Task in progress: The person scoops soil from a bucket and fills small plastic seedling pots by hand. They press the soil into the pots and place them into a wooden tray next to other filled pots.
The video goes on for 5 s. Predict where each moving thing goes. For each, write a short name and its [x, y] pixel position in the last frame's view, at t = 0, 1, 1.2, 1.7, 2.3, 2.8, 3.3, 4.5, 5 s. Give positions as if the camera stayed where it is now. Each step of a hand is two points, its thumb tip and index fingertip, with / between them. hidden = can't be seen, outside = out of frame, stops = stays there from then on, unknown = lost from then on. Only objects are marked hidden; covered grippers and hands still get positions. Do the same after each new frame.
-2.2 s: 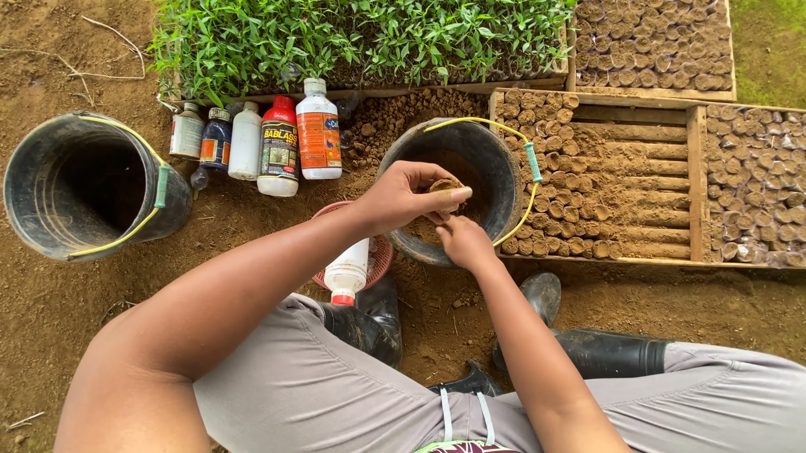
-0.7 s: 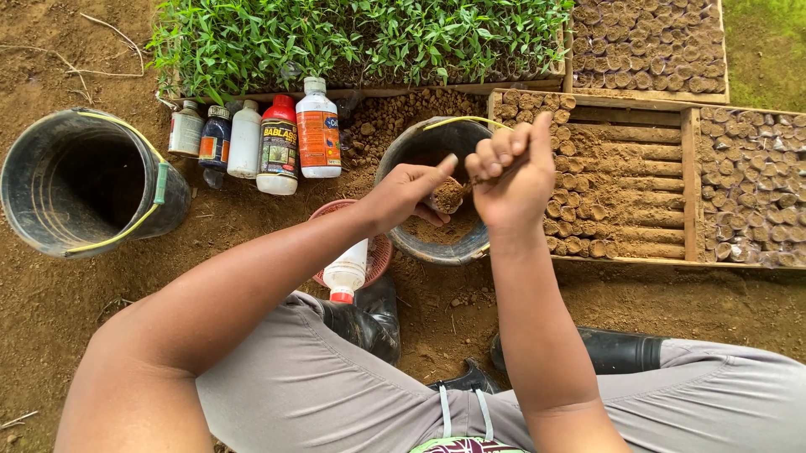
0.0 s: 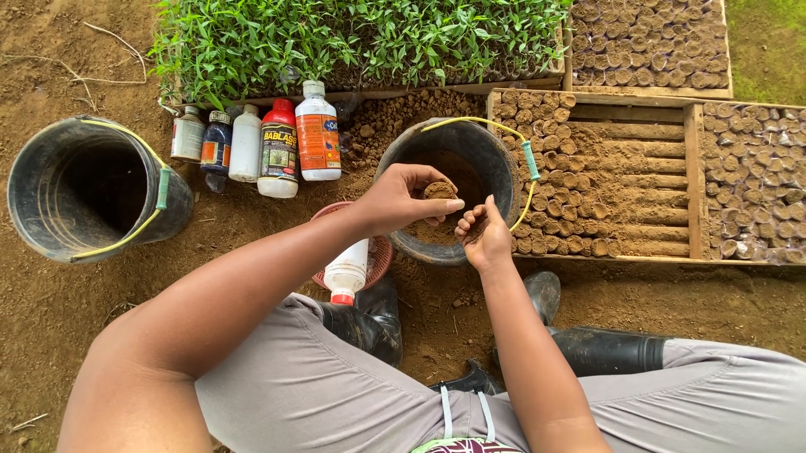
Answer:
left hand: [453, 206]/[453, 192] [451, 189]/[456, 191] [452, 198]/[452, 194] [452, 195]/[455, 189] [435, 154]/[452, 192] [449, 183]/[451, 197] [451, 205]/[452, 193] [445, 180]/[446, 197] [443, 172]/[452, 175]
right hand: [498, 194]/[480, 213] [490, 197]/[477, 215] [490, 198]/[477, 215] [489, 198]/[476, 215] [508, 118]/[471, 162] [552, 141]/[521, 165] [498, 193]/[481, 211] [456, 201]/[456, 204] [490, 193]/[473, 165]

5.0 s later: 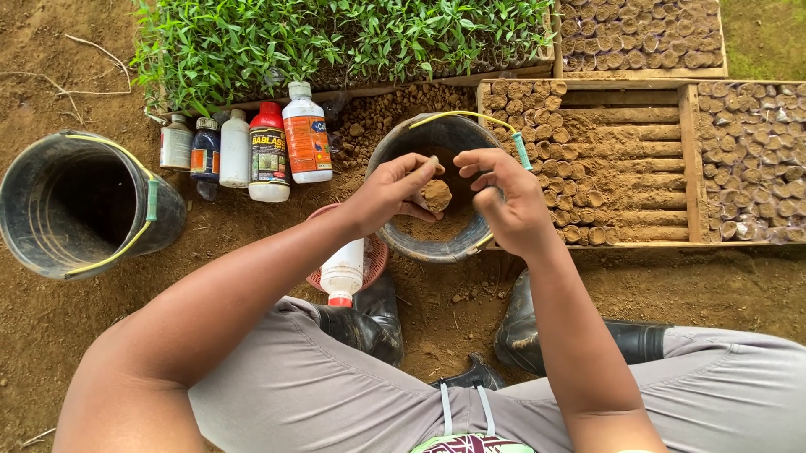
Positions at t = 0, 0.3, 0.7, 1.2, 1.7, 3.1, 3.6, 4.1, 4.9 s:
soil-filled plastic seedling pot: [435, 195] [434, 210] [482, 194] [588, 167] [571, 155] hidden hidden hidden hidden
left hand: [432, 165]/[442, 168] [422, 146]/[448, 163] [469, 188]/[450, 167] [434, 235]/[425, 206] [432, 239]/[425, 213] [391, 208]/[374, 179] [396, 192]/[379, 165] [396, 190]/[382, 163] [416, 196]/[407, 169]
right hand: [478, 184]/[461, 157] [430, 229]/[427, 191] [479, 203]/[477, 186] [579, 173]/[586, 163] [566, 167]/[563, 150] [423, 214]/[422, 185] [377, 251]/[381, 247] [363, 254]/[366, 239] [478, 177]/[466, 166]

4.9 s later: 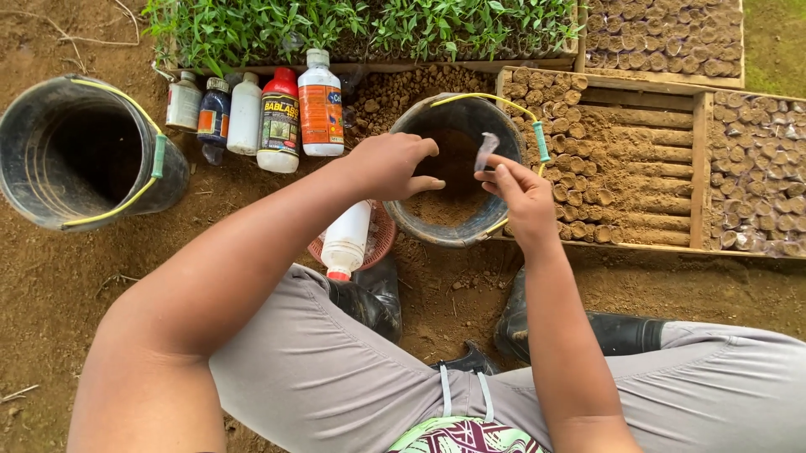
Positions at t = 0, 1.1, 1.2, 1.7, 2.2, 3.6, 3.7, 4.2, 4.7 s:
clear plastic seedling pot: [485, 152] [453, 180] [459, 169] [478, 166] [476, 166] [467, 170] [466, 170] [447, 154] [431, 148]
left hand: [437, 180]/[429, 153] [441, 176]/[437, 188] [444, 158]/[432, 172] [453, 205]/[462, 167] [453, 215]/[464, 182] [449, 217]/[467, 182] [450, 217]/[466, 184] [435, 201]/[437, 169] [415, 202]/[422, 161]
right hand: [500, 168]/[488, 156] [458, 184]/[454, 189] [467, 174]/[463, 179] [489, 173]/[478, 179] [488, 174]/[474, 181] [477, 177]/[469, 183] [477, 178]/[468, 184] [466, 183]/[459, 187] [421, 199]/[422, 190]

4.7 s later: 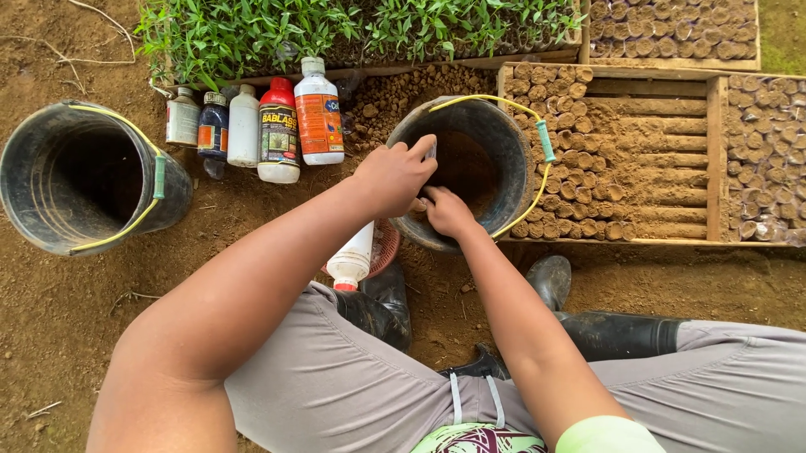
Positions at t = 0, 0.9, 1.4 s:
clear plastic seedling pot: [429, 150] [441, 172] [448, 177]
left hand: [416, 206]/[421, 164] [426, 223]/[435, 185] [431, 228]/[442, 190]
right hand: [423, 200]/[424, 191] [521, 118]/[491, 144] [505, 117]/[476, 151]

